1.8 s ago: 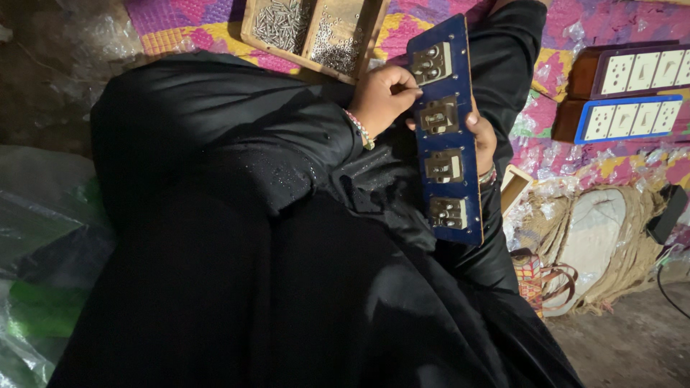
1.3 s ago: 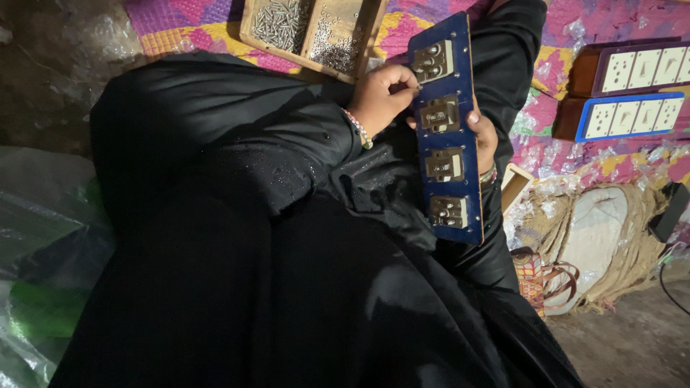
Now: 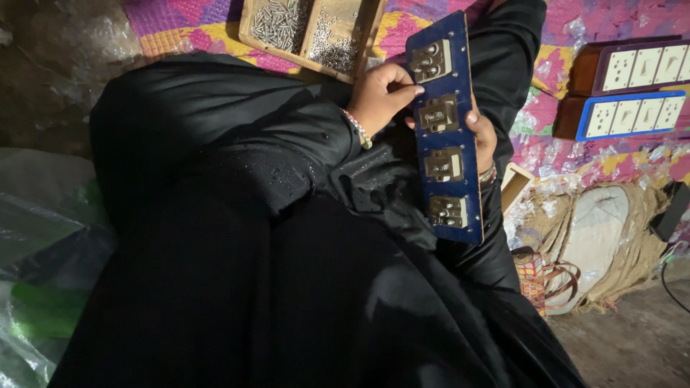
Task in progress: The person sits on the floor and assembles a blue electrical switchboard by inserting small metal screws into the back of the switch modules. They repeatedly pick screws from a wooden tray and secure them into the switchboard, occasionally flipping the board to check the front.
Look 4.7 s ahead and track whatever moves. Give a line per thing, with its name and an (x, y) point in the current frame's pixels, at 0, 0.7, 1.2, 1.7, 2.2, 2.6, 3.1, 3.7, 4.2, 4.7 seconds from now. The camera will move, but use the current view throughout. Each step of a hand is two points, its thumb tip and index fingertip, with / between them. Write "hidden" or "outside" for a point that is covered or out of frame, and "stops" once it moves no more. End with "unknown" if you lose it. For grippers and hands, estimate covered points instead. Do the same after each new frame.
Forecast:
right hand: (469, 111)/(442, 78) (469, 111)/(443, 76) (468, 110)/(442, 76) (469, 109)/(441, 76) (469, 111)/(443, 76) (470, 110)/(445, 76) (471, 109)/(443, 77) (469, 108)/(439, 77) (471, 109)/(441, 78) (481, 110)/(439, 95)

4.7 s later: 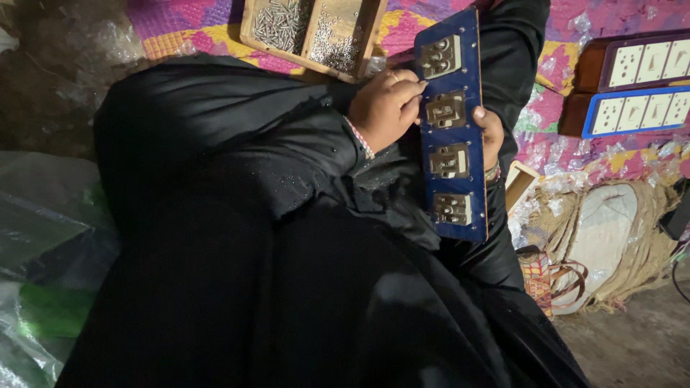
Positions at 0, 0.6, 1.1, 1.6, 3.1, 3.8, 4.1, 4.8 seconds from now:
left hand: (416, 96)/(421, 86) (416, 86)/(413, 87) (421, 87)/(419, 84) (419, 87)/(414, 87) (412, 85)/(411, 76) (411, 84)/(410, 73) (415, 85)/(405, 79) (414, 83)/(405, 77)
right hand: (481, 108)/(438, 93) (474, 109)/(434, 90) (477, 109)/(432, 94) (477, 109)/(433, 91) (472, 110)/(430, 88) (471, 110)/(437, 83) (470, 109)/(440, 77) (475, 108)/(449, 70)

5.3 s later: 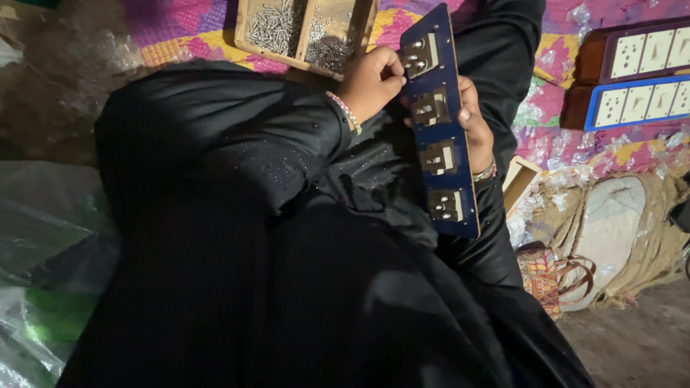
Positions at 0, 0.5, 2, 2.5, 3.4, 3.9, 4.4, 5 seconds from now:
left hand: (403, 80)/(397, 75) (376, 47)/(376, 46) (429, 79)/(424, 77) (430, 79)/(426, 76) (429, 84)/(422, 84) (428, 87)/(421, 84) (417, 89)/(428, 88) (415, 84)/(423, 82)
right hand: (461, 107)/(442, 82) (463, 110)/(454, 89) (454, 106)/(442, 81) (451, 106)/(439, 82) stops

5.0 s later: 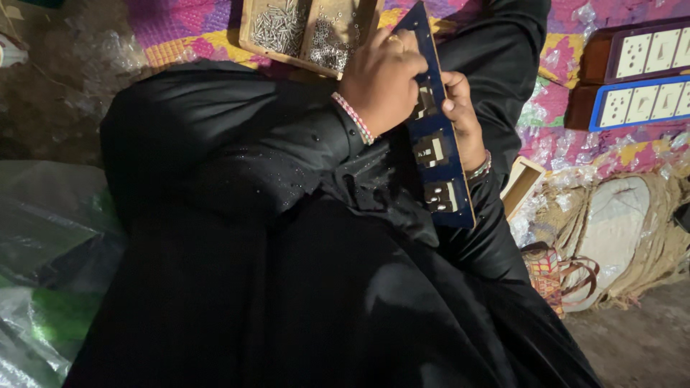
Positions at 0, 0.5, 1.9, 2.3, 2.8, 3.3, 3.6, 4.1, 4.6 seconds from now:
blue switchboard panel: (433, 120) (433, 119) (418, 115) (416, 113) (421, 88) (422, 85) (424, 87) stops
left hand: (416, 77)/(424, 76) (417, 83)/(422, 81) (415, 48)/(403, 20) (411, 43)/(402, 17) (370, 3)/(361, 14) (355, 47)/(352, 46) (361, 35)/(354, 32) (421, 71)/(419, 72) (424, 70)/(422, 70)
right hand: (446, 101)/(439, 76) (445, 101)/(437, 74) (433, 161)/(428, 91) (434, 157)/(429, 105) (446, 125)/(437, 72) stops

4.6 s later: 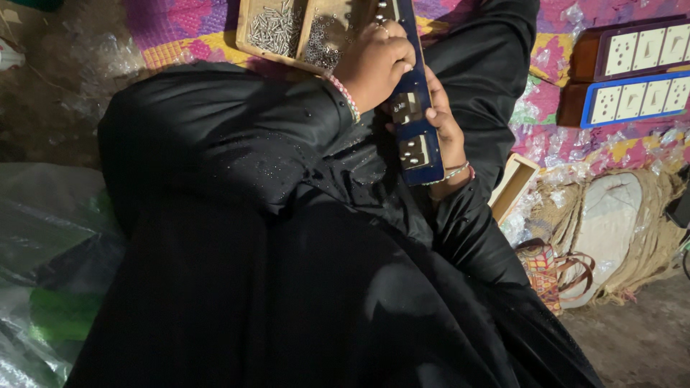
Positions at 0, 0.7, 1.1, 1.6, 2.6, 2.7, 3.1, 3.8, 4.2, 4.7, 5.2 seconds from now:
left hand: (409, 64)/(406, 64) (403, 68)/(406, 68) (398, 68)/(407, 73) (399, 69)/(408, 75) (345, 39)/(342, 41) (345, 42)/(342, 45) (344, 53)/(339, 53) (411, 74)/(407, 76) (411, 75)/(408, 78) (412, 73)/(411, 71) (411, 76)/(403, 72)
right hand: (428, 111)/(416, 64) (427, 111)/(415, 67) (428, 111)/(418, 68) (425, 111)/(416, 66) (433, 102)/(423, 78) (434, 101)/(424, 79) stops

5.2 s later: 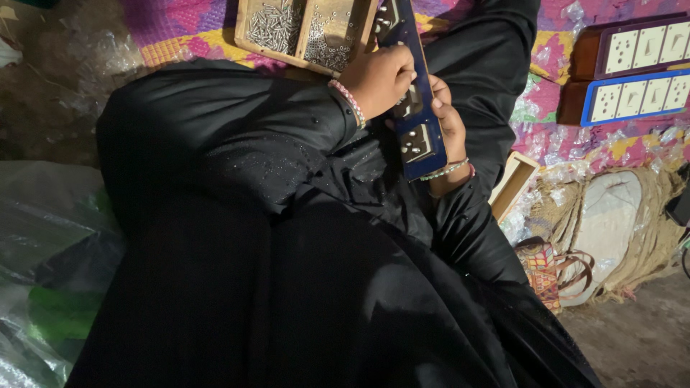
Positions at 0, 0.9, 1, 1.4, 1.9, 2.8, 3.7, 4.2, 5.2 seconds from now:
left hand: (412, 72)/(405, 69) (413, 75)/(409, 72) (414, 77)/(412, 75) (405, 73)/(412, 76) (405, 74)/(412, 75) (410, 62)/(387, 26) (417, 72)/(383, 42) (416, 77)/(384, 43) (345, 50)/(348, 44)
right hand: (435, 100)/(421, 78) (432, 101)/(418, 80) (431, 101)/(418, 79) (431, 102)/(419, 80) (430, 103)/(418, 81) (434, 100)/(419, 77) (421, 145)/(428, 98) (411, 143)/(421, 102) (416, 162)/(424, 100)

